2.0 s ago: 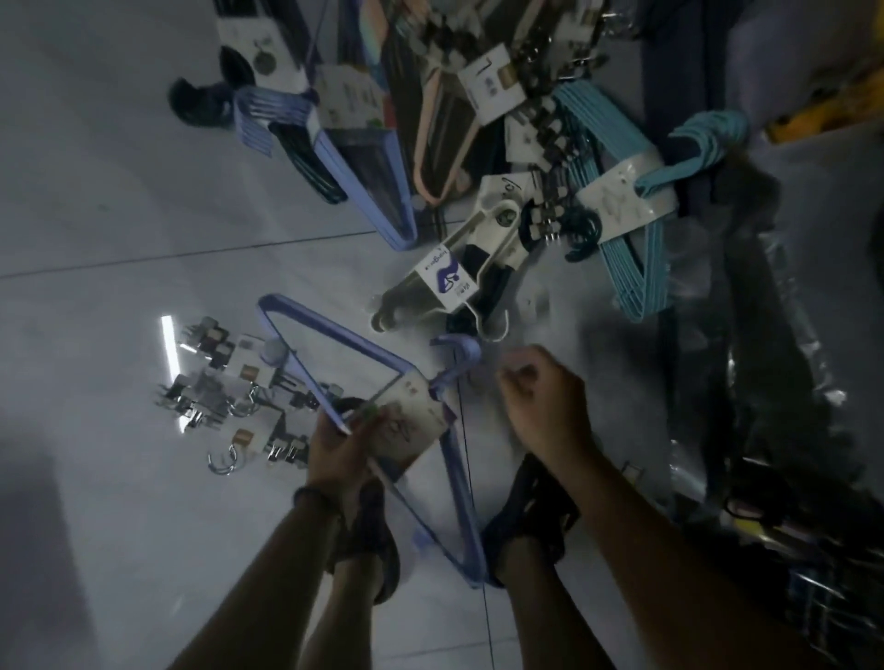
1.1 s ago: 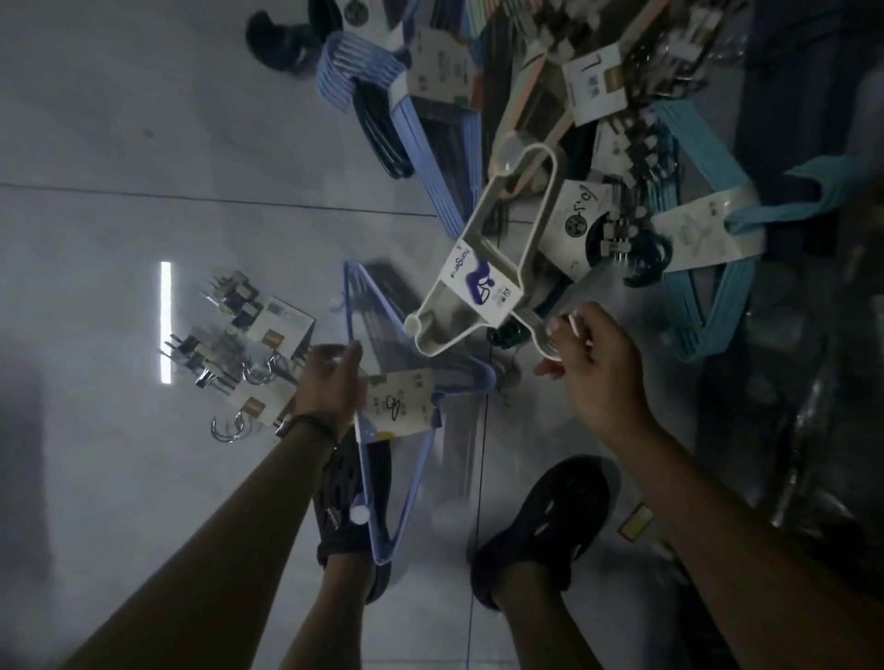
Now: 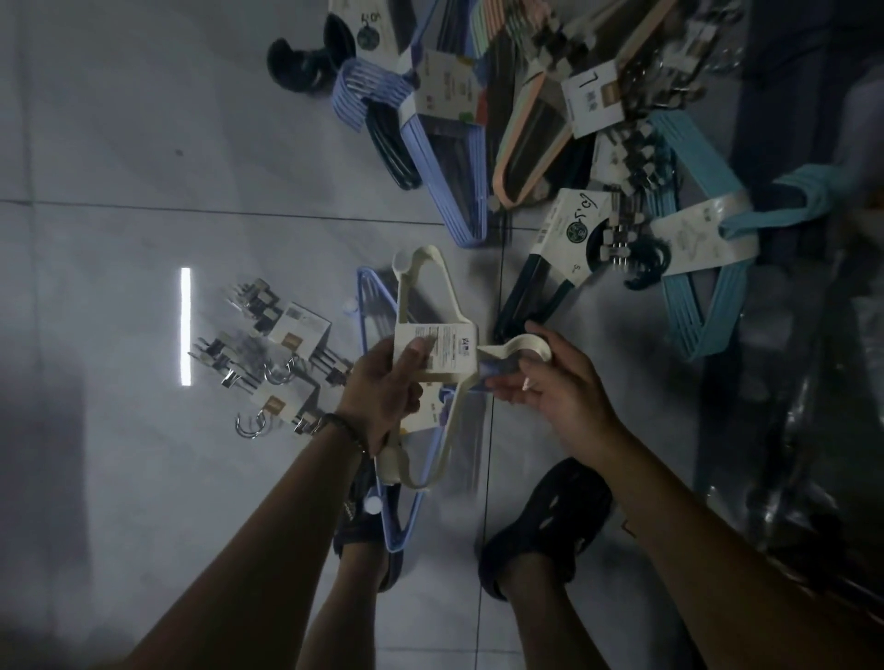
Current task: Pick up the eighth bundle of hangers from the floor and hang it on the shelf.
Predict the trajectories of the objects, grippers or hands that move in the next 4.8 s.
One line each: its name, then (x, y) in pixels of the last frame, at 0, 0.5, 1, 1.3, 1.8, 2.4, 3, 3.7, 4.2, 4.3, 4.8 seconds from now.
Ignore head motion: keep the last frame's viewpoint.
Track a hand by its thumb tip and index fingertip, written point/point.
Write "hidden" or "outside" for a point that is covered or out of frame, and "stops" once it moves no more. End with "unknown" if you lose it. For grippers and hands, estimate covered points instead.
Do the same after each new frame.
blue hanger bundle marked 8: (418, 410) (418, 410) (418, 410) (407, 418) (439, 486) hidden hidden hidden hidden hidden hidden
white hanger bundle: (435, 352) (443, 349) (421, 396) (419, 386) (441, 426) hidden hidden hidden hidden hidden hidden
left hand: (421, 342)/(430, 355) (418, 370)/(422, 332) (403, 426)/(397, 385) (411, 389)/(369, 372) (444, 420)/(410, 392) unknown
right hand: (521, 361)/(518, 332) (530, 356)/(519, 327) (498, 367)/(497, 349) (497, 370)/(492, 363) (533, 397)/(520, 391) unknown

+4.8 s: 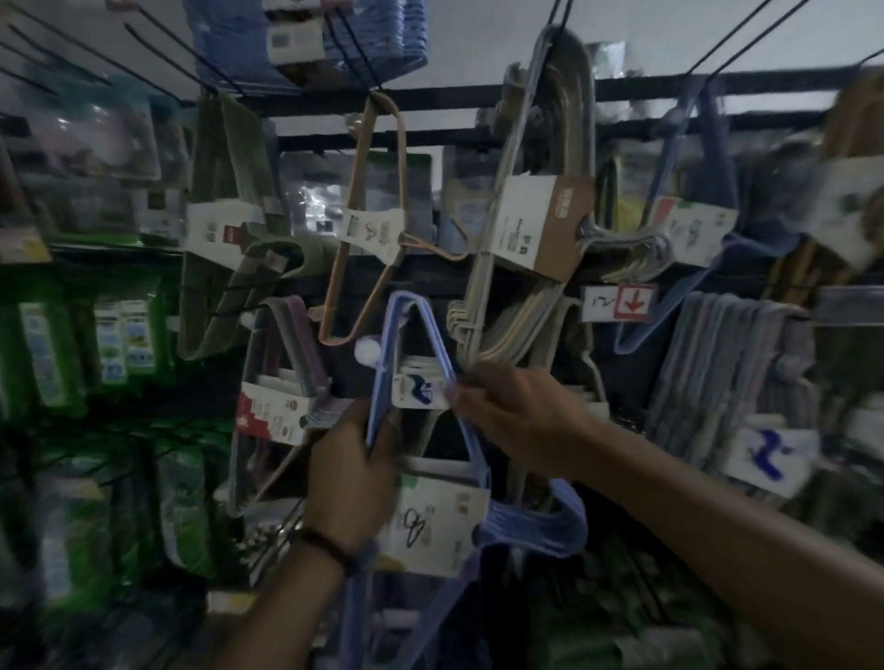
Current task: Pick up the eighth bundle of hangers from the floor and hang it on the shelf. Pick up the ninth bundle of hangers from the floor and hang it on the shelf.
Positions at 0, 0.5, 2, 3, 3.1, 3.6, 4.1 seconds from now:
blue hanger bundle marked 8: (425, 522) (776, 457) (759, 224) (815, 287) hidden hidden hidden
left hand: (394, 408)/(402, 403) (725, 302)/(722, 307) (728, 253)/(710, 172) outside outside outside outside
right hand: (443, 387)/(469, 408) (811, 302)/(818, 293) (775, 155)/(783, 124) (435, 599)/(439, 606) outside outside outside

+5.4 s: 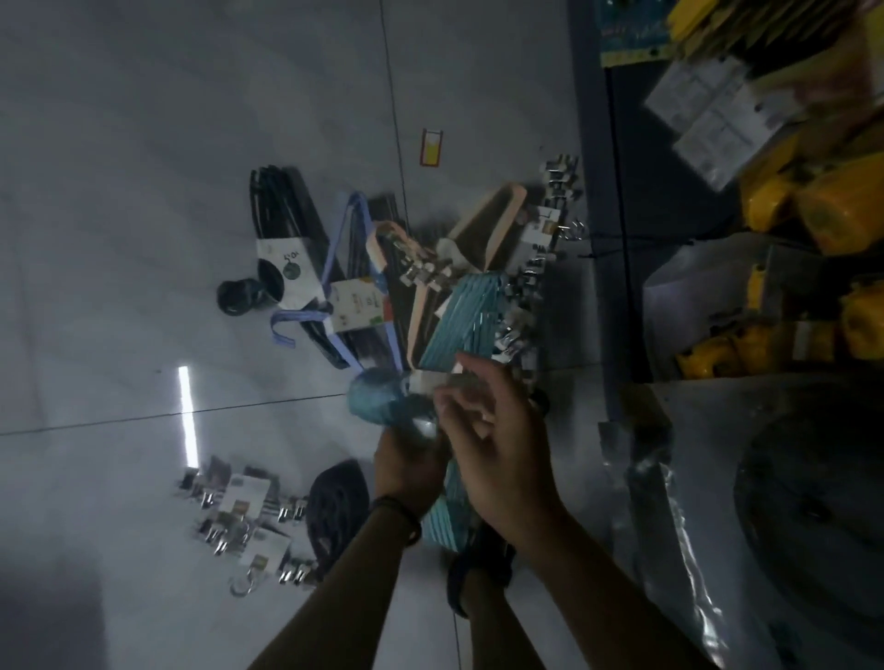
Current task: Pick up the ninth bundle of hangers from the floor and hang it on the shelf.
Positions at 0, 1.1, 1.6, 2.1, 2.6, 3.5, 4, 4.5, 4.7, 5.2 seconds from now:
teal hanger bundle: (449, 394) (297, 474) (313, 434) (278, 410) (121, 575) hidden hidden hidden hidden hidden
blue hanger bundle with colorful label: (358, 304) (362, 297) (326, 394) (299, 430) (148, 652) hidden hidden hidden hidden hidden
left hand: (448, 421)/(434, 410) (278, 505)/(284, 485) (268, 445)/(307, 440) (287, 473)/(272, 466) outside unknown
right hand: (440, 405)/(454, 363) (354, 352)/(357, 349) (319, 485)/(325, 455) (286, 523)/(282, 497) outside unknown

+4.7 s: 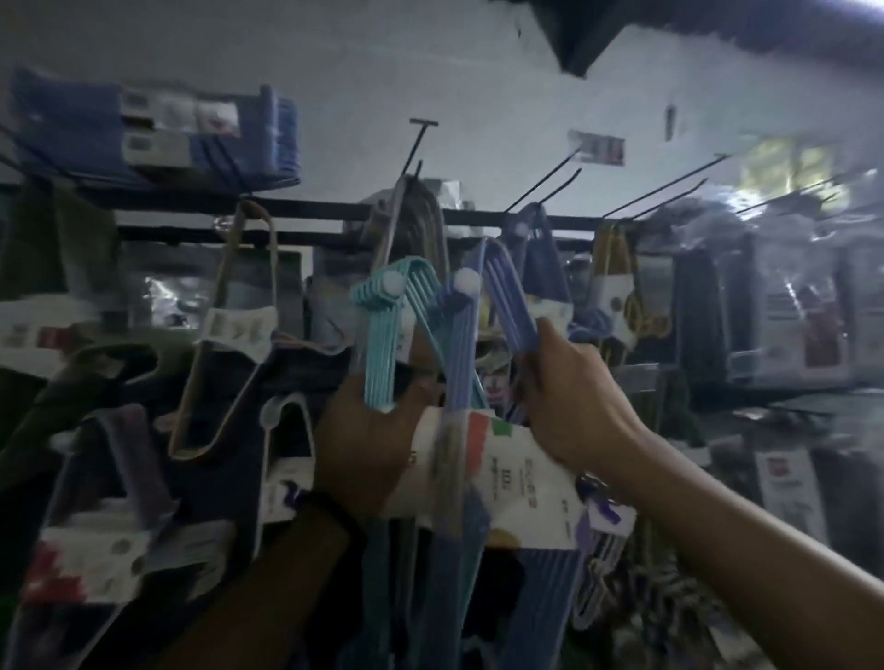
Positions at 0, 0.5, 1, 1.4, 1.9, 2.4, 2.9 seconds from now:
teal hanger bundle: (412, 463) (487, 393) (539, 372) (535, 368) (509, 385) (421, 418) (17, 652)
blue hanger bundle with colorful label: (511, 483) (634, 352) (602, 294) (573, 299) (552, 320) (605, 303) hidden
left hand: (423, 373)/(400, 405) (513, 300)/(517, 315) (561, 283)/(569, 300) (556, 283)/(584, 279) (515, 287)/(522, 297) (384, 306)/(396, 323) outside
right hand: (526, 358)/(529, 346) (624, 286)/(625, 258) (628, 202)/(628, 200) (595, 226)/(596, 222) (567, 276)/(574, 268) (461, 245)/(480, 283) (75, 464)/(78, 411)

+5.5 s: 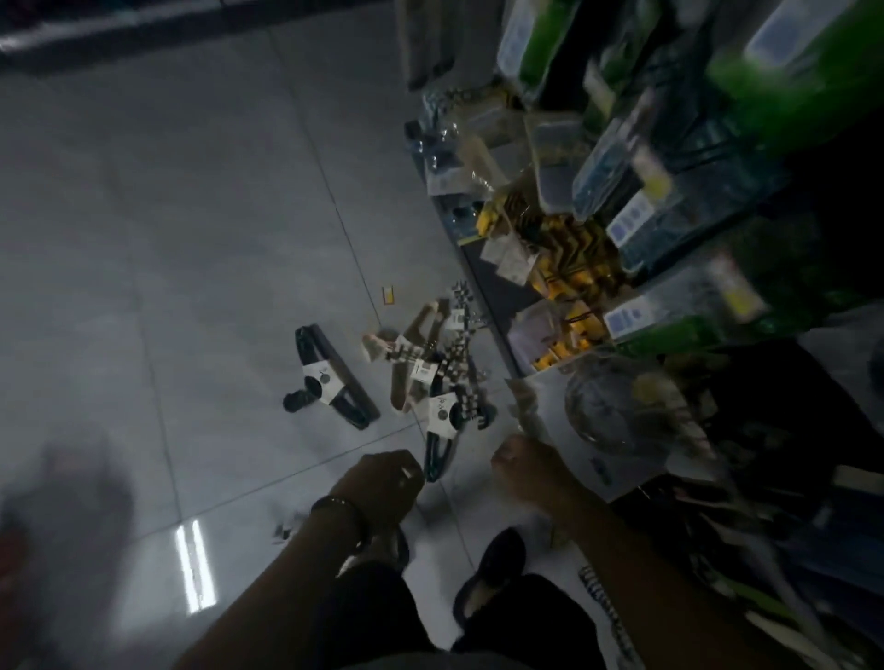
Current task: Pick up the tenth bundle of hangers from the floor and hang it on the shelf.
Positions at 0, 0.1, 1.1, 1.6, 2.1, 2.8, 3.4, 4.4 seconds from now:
peach and mint hanger bundle: (412, 354) (412, 354) (406, 363) (413, 394) (394, 411) (398, 427) (414, 414) (408, 420)
dark green hanger bundle: (443, 414) (443, 414) (443, 414) (443, 414) (443, 414) (437, 422) (392, 418) (402, 418)
metal clip hanger bundle: (424, 370) (424, 370) (450, 357) (474, 355) stops
right hand: (497, 456)/(497, 465) (480, 432)/(482, 440) (460, 372)/(469, 363) (461, 411)/(470, 377) (474, 415)/(477, 386) (461, 408)/(467, 407) (419, 389)/(422, 394) (408, 418)/(417, 433)

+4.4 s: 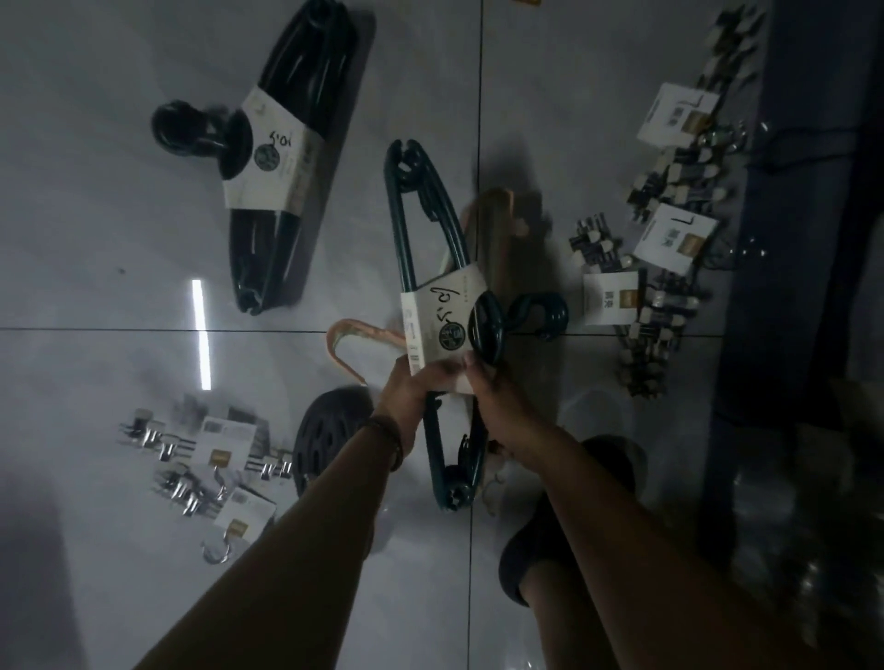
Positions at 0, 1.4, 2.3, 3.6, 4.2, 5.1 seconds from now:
peach and mint hanger bundle: (463, 338) (417, 374) (343, 311) hidden hidden hidden
dark green hanger bundle: (450, 329) (448, 371) (445, 408) hidden hidden hidden
left hand: (464, 370)/(463, 350) (401, 364)/(413, 373) (448, 372)/(391, 317) unknown
right hand: (465, 341)/(468, 360) (419, 331)/(437, 317) (402, 217)/(439, 251) unknown

